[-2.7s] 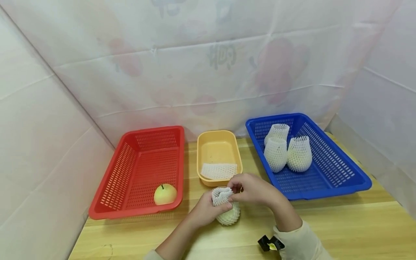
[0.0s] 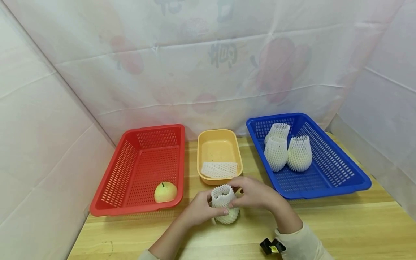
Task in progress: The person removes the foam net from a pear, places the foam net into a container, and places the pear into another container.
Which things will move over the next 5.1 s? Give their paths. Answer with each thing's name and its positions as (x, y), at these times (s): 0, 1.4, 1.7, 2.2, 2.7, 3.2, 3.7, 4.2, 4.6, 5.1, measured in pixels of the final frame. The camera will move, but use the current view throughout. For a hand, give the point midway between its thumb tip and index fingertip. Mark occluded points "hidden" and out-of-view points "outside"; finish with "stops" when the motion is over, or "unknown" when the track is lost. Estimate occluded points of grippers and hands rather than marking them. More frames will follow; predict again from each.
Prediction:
white foam net: (224, 201) (224, 199) (224, 200) (224, 199) (223, 197) (223, 195) (223, 190) (222, 187) (222, 185) (222, 182)
left hand: (232, 205) (229, 202) (230, 205) (229, 207) (229, 205) (229, 202) (227, 199) (226, 196) (225, 195) (223, 192)
right hand: (229, 203) (230, 201) (231, 201) (231, 203) (232, 202) (232, 200) (231, 199) (235, 196) (233, 197) (232, 193)

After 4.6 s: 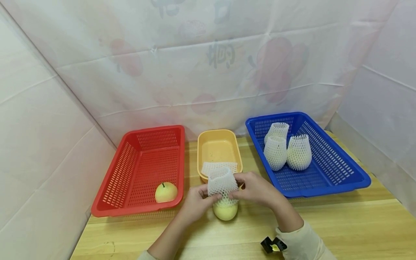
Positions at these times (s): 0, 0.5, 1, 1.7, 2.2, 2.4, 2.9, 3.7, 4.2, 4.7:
white foam net: (222, 185) (222, 181) (221, 178) (218, 171) (216, 160) (215, 154) (216, 145) (216, 144) (216, 147) (217, 150)
left hand: (225, 195) (223, 192) (223, 192) (219, 184) (217, 167) (216, 161) (208, 148) (221, 159) (222, 164) (223, 165)
right hand: (232, 196) (232, 192) (230, 190) (229, 177) (230, 165) (231, 159) (232, 151) (233, 148) (231, 148) (230, 152)

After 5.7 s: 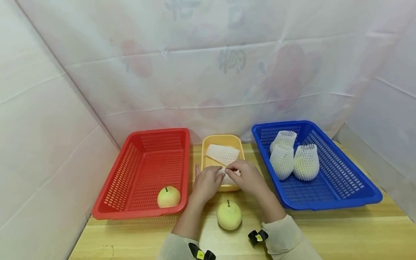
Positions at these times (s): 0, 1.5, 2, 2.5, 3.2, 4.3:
yellow pear: (229, 215) (234, 214) (238, 205) (242, 199) (242, 201) (229, 188)
left hand: (226, 172) (247, 183) (244, 187) (246, 183) (245, 186) (225, 171)
right hand: (228, 173) (237, 209) (241, 196) (245, 189) (244, 190) (231, 189)

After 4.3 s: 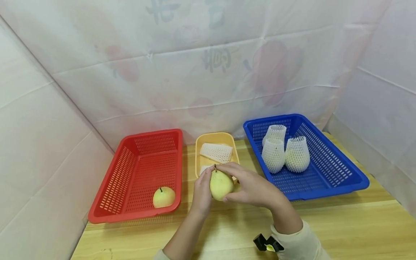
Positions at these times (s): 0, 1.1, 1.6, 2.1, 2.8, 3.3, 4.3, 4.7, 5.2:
yellow pear: (222, 185) (213, 180) (212, 177) (210, 175) (198, 172) (170, 173) (143, 198) stops
left hand: (217, 168) (214, 168) (210, 166) (213, 169) (202, 168) (174, 170) (146, 195) stops
right hand: (222, 185) (216, 180) (215, 179) (212, 178) (203, 176) (178, 178) (177, 197) unknown

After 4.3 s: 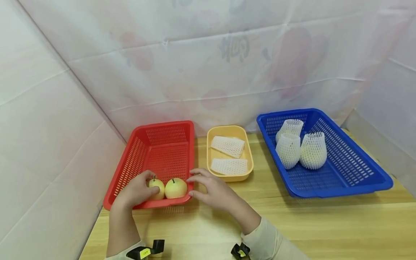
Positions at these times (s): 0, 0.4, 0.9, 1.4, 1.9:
left hand: (158, 186) (161, 187) (158, 188) (159, 183) (162, 159)

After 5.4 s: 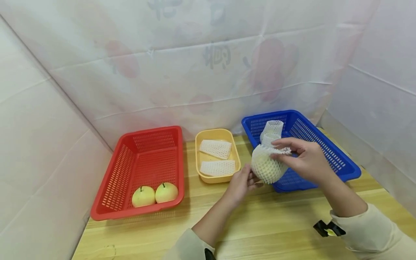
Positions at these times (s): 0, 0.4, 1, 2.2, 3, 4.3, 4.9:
pear wrapped in white foam net: (269, 165) (247, 188) (226, 198) (225, 202) stops
left hand: (260, 166) (243, 176) (223, 188) (223, 191) (225, 195) stops
right hand: (278, 154) (251, 180) (229, 195) (224, 196) (228, 194) (230, 196) (232, 198)

